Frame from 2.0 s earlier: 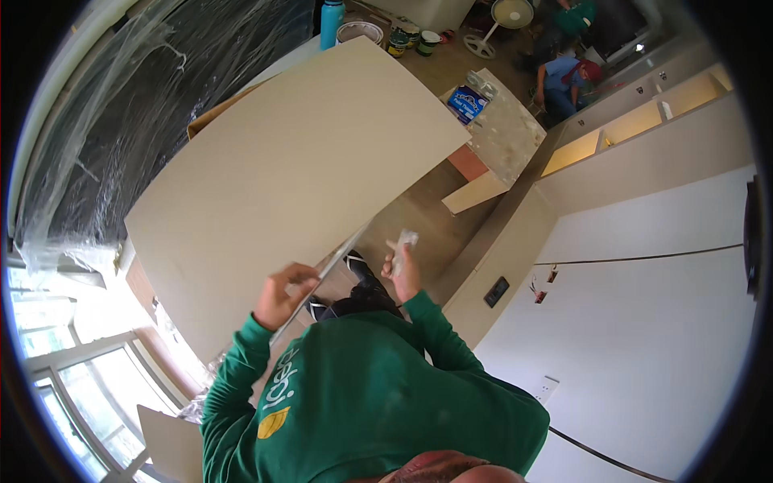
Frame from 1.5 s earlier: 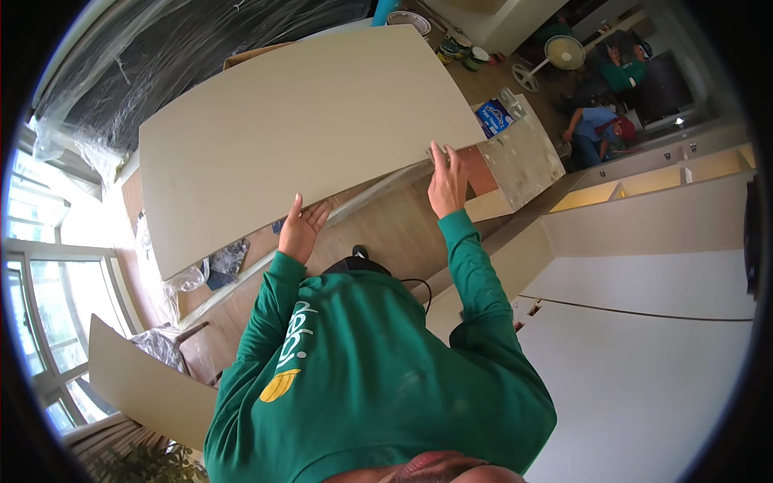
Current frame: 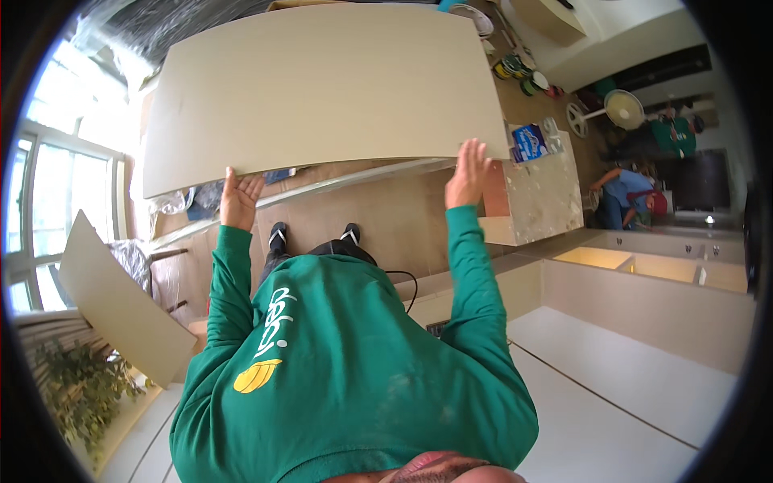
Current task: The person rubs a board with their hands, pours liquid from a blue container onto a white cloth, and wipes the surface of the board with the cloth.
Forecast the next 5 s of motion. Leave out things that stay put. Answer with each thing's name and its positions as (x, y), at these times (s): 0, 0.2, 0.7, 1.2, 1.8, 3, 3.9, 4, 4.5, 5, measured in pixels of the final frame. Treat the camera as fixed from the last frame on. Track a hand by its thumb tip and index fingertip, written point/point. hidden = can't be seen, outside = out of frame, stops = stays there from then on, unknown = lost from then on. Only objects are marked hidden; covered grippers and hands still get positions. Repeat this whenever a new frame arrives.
large beige board: (329, 87) (317, 91) (261, 103) (230, 106) (200, 109) (166, 117) (200, 116) (215, 112) (311, 98) (324, 102)
small piece of sandpaper: (471, 150) (327, 151) (311, 154) (314, 157) (232, 170) (248, 172) (222, 175) (259, 168) (487, 150) (457, 145)
left hand: (227, 169)/(245, 164) (182, 183)/(201, 176) (128, 197)/(157, 180) (133, 194)/(164, 178) (132, 194)/(165, 182) (137, 182)/(172, 188) (131, 186)/(169, 189) (129, 188)/(168, 189) (123, 195)/(152, 187) (122, 195)/(135, 194)
right hand: (461, 167)/(463, 139) (336, 172)/(327, 148) (308, 174)/(298, 148) (311, 179)/(300, 149) (237, 192)/(225, 164) (235, 196)/(227, 168) (228, 198)/(215, 170) (266, 190)/(252, 161) (477, 166)/(485, 140) (451, 166)/(454, 140)

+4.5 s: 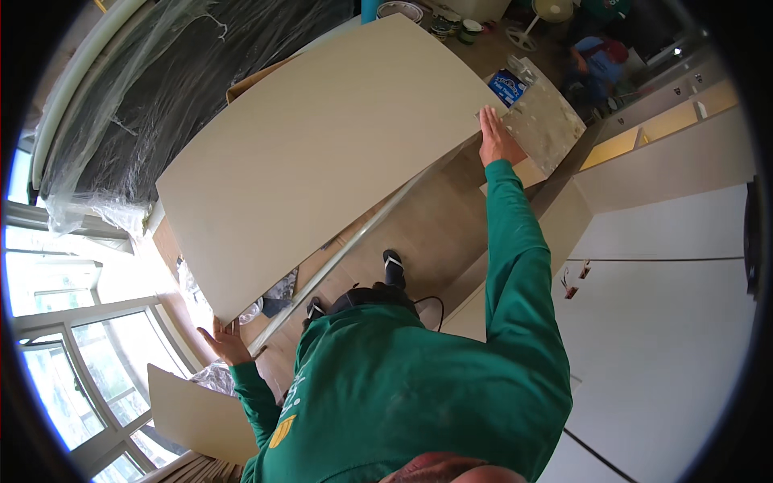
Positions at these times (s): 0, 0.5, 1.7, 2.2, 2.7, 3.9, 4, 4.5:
large beige board: (320, 155) (321, 155) (320, 151) (279, 185) (250, 206) (345, 136) (357, 129) (380, 115)
small piece of sandpaper: (486, 116) (461, 126) (492, 107) (310, 245) (345, 217) (466, 339) (467, 351) (497, 288)
left hand: (196, 331)/(217, 309) (193, 332)/(202, 323) (206, 333)/(214, 318) (199, 334)/(229, 303) (202, 324)/(235, 298) (414, 202)/(418, 157) (445, 175)/(456, 134) (457, 146)/(475, 115)
right hand: (486, 134)/(480, 109) (466, 145)/(458, 123) (493, 122)/(490, 100) (327, 261)/(304, 248) (354, 236)/(334, 215) (461, 348)/(469, 331) (461, 359)/(470, 345) (492, 299)/(498, 283)

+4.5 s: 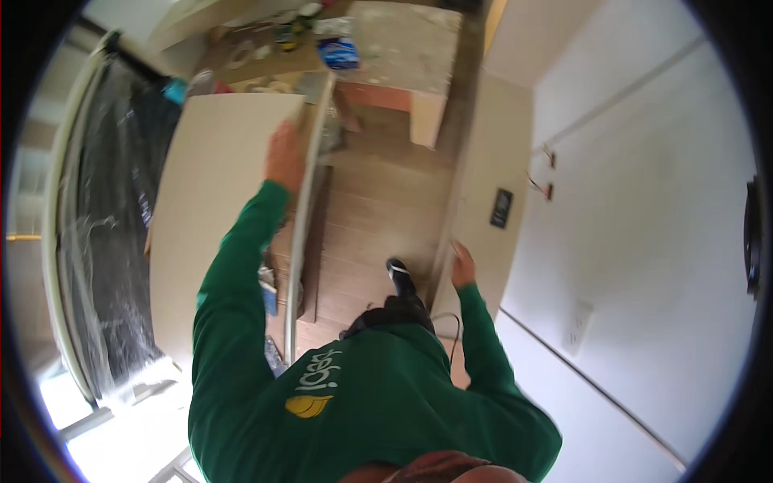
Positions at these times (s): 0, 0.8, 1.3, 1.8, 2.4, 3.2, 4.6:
large beige board: (217, 205) (211, 224) (206, 235) (210, 241) (223, 230) (230, 232) (193, 334)
small piece of sandpaper: (455, 246) (305, 152) (251, 188) (266, 169) (292, 95) (265, 169) (248, 396)
left hand: (303, 161)/(291, 125) (261, 393)/(235, 386) (226, 410)/(235, 400) (236, 412)/(241, 406) (240, 410)/(243, 404) (249, 411)/(251, 403) (235, 408)/(256, 387)
right hand: (458, 260)/(453, 241) (312, 158)/(311, 149) (264, 202)/(249, 196) (285, 183)/(264, 177) (306, 120)/(284, 111) (284, 187)/(264, 177) (268, 398)/(249, 399)

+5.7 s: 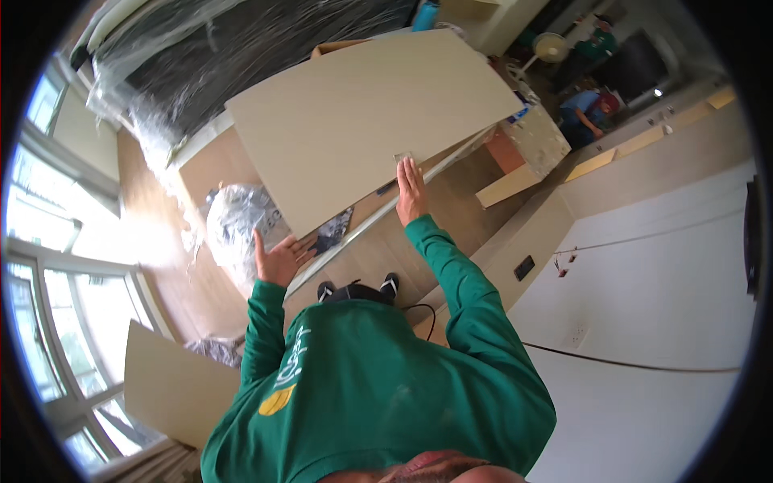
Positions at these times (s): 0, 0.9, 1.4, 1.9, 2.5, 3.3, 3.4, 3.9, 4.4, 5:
small piece of sandpaper: (403, 159) (389, 168) (397, 162) (341, 195) (295, 230) (527, 121) (523, 140) (515, 242) (522, 173) (486, 187)
left hand: (253, 230)/(307, 232) (257, 230)/(313, 229) (253, 234)/(309, 231) (255, 233)/(309, 232) (252, 237)/(303, 235) (389, 208)/(360, 183) (428, 188)/(411, 153) (515, 133)/(515, 106) (469, 167)/(463, 134) (454, 204)/(423, 185)
right hand: (404, 185)/(400, 163) (387, 200)/(377, 177) (399, 187)/(393, 165) (347, 225)/(339, 203) (316, 255)/(299, 237) (522, 131)/(525, 117) (519, 151)/(522, 136) (519, 247)/(517, 242) (530, 180)/(526, 170) (495, 180)/(486, 166)

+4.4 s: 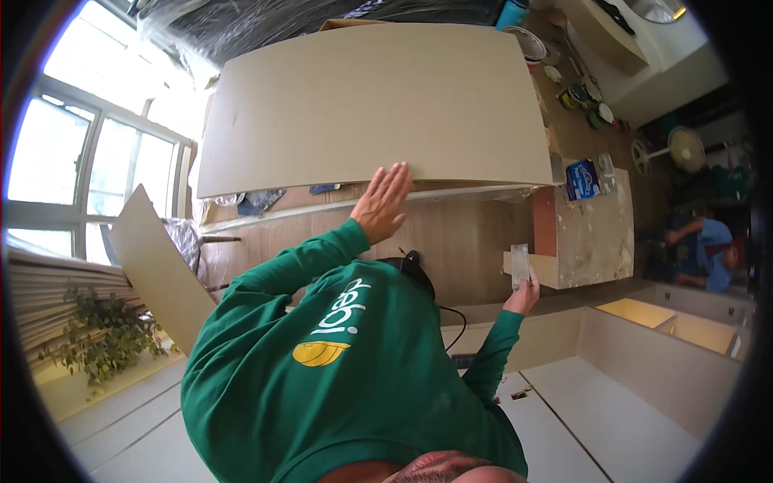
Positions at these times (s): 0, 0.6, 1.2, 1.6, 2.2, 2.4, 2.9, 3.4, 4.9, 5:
large beige board: (377, 106) (377, 106) (377, 106) (364, 128) (360, 128) (357, 133) (365, 128) (382, 124) (297, 119) (295, 116)
small piece of sandpaper: (519, 264) (398, 254) (363, 238) (394, 182) (313, 194) (423, 177) (459, 177) (475, 173) (271, 190) (295, 183)
left hand: (405, 218)/(410, 173) (324, 248)/(314, 210) (356, 228)/(370, 244) (277, 187)/(302, 189) (277, 186)/(302, 189) (276, 188)/(301, 190) (271, 187)/(294, 187) (255, 185)/(276, 186) (184, 190)/(223, 186) (184, 190)/(222, 186)
right hand: (522, 279)/(529, 266) (413, 252)/(421, 229) (363, 231)/(371, 208) (389, 202)/(385, 175) (318, 211)/(314, 187) (406, 196)/(411, 171) (445, 187)/(453, 166) (460, 188)/(464, 165) (271, 207)/(259, 186) (290, 202)/(282, 177)

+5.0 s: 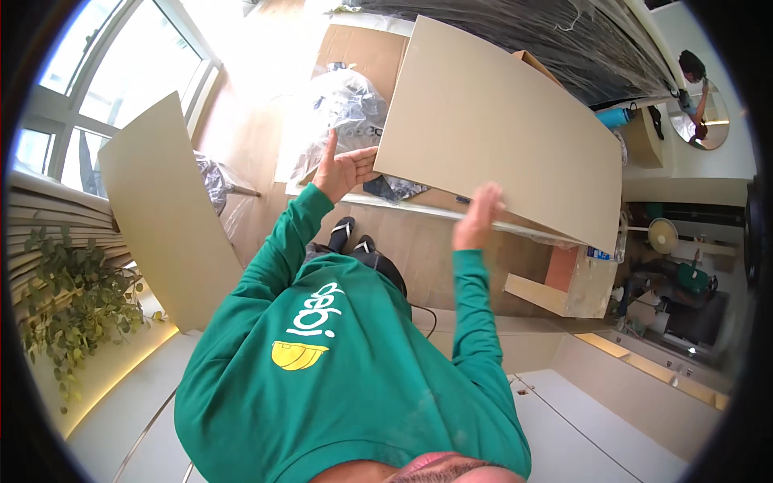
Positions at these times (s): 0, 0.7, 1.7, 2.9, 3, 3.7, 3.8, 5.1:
large beige board: (507, 133) (502, 124) (494, 132) (497, 132) (499, 133) (488, 116) (488, 116) (470, 132)
small piece of sandpaper: (490, 197) (494, 277) (387, 123) (366, 229) (362, 230) (420, 205) (422, 187) (389, 171)
left hand: (329, 129)/(381, 149) (382, 166)/(385, 174) (354, 139)/(387, 125) (334, 219)/(368, 221) (327, 234)/(360, 240) (361, 216)/(365, 228) (354, 197)/(361, 202) (346, 179)/(382, 167)
right hand: (469, 207)/(476, 183) (473, 287)/(497, 264) (438, 190)/(452, 179) (437, 193)/(453, 159) (437, 193)/(454, 160) (409, 211)/(428, 190) (415, 194)/(432, 171) (401, 174)/(384, 164)

